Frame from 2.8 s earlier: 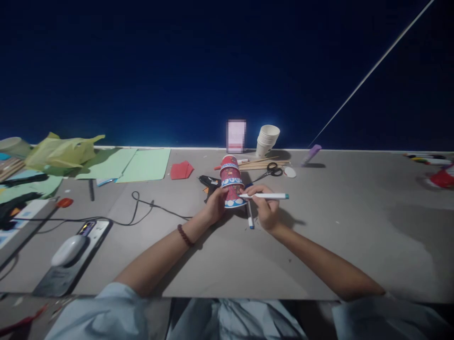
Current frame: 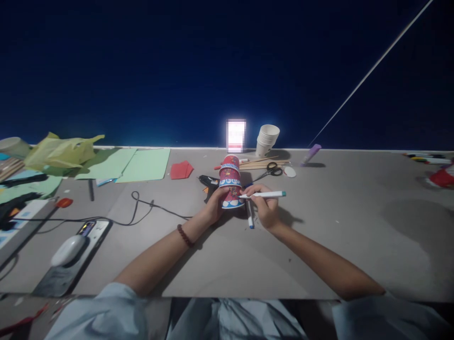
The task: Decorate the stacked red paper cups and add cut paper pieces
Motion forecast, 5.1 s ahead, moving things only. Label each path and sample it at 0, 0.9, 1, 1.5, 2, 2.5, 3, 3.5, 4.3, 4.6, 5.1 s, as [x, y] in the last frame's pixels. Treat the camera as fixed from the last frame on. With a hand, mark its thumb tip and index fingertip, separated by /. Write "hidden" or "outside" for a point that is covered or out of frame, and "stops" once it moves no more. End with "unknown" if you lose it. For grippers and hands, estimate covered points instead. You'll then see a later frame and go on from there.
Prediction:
right hand: [251, 195]/[248, 198] [250, 195]/[246, 198] [250, 196]/[246, 198] [252, 194]/[248, 197] [255, 192]/[253, 194] [257, 189]/[255, 191] [253, 193]/[248, 196] [249, 194]/[245, 195] [249, 198]/[246, 202] [249, 196]/[245, 198] [249, 197]/[244, 202]

